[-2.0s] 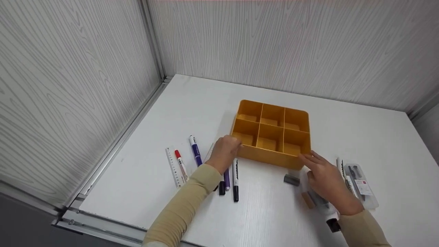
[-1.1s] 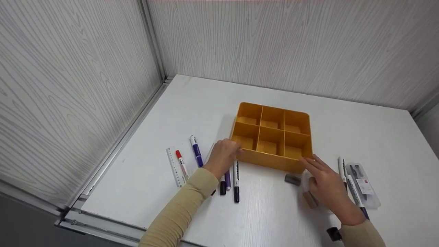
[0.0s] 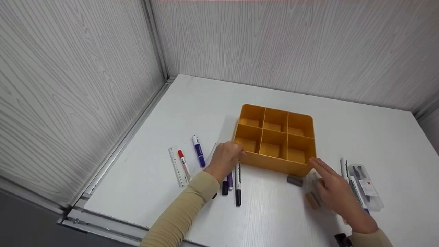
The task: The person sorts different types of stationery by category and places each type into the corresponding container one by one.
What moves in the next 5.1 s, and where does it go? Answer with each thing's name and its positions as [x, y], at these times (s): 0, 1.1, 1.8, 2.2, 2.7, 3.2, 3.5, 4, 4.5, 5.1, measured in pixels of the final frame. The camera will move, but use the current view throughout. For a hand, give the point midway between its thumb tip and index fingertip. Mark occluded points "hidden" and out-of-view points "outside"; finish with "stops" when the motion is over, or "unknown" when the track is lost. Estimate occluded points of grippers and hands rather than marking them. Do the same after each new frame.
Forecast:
clear compass case with white label: [366, 186] [366, 186] [361, 180] [363, 179] [356, 164] [326, 155] [309, 154] [302, 155] [298, 157] [294, 156]
right hand: [312, 165] [361, 186] [363, 186] [367, 181] [361, 168] [331, 159] [315, 158] [306, 158] [299, 158] [293, 155]

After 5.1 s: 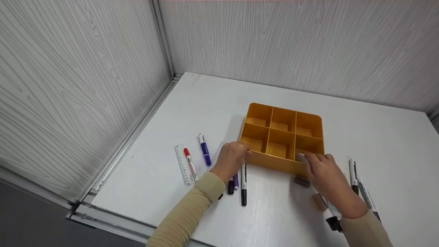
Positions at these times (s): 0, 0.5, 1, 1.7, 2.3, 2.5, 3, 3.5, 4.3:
white marker with purple cap: [368, 200] [368, 200] [368, 200] [368, 200] [369, 199] [369, 199] [369, 195] [370, 182] [340, 157]
right hand: [301, 156] [299, 155] [326, 158] [368, 182] [370, 202] [370, 203] [372, 200] [372, 186] [342, 166]

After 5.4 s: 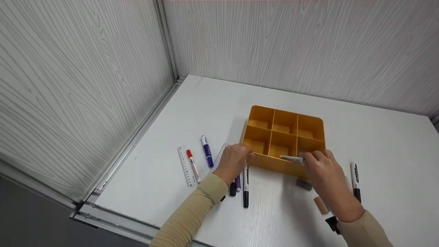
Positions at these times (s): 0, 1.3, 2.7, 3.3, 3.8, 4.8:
white marker with purple cap: [296, 160] [289, 151] stops
white marker with black cap: [355, 182] [355, 182] [355, 182] [356, 180] [356, 180] [348, 160]
right hand: [300, 157] [287, 158] [360, 178] [353, 186] [355, 186] [350, 165]

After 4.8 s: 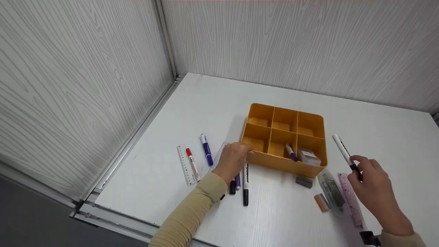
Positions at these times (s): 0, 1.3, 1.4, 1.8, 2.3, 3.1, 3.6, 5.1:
white marker with black cap: [348, 157] [287, 152] [286, 152] [283, 152] [282, 151] [283, 148] [285, 151] [285, 151]
right hand: [350, 163] [293, 155] [290, 154] [283, 154] [282, 149] [283, 150] [299, 140] [353, 204]

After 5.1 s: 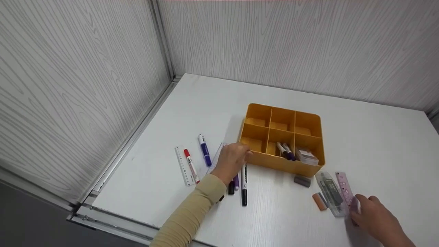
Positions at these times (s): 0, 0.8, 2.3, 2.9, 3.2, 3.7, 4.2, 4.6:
pink patterned ruler: [347, 193] [348, 194] [351, 159] [330, 146] [323, 142] [315, 136] [310, 134] [309, 133]
right hand: [350, 202] [351, 212] [354, 172] [340, 152] [333, 147] [322, 136] [311, 132] [310, 134]

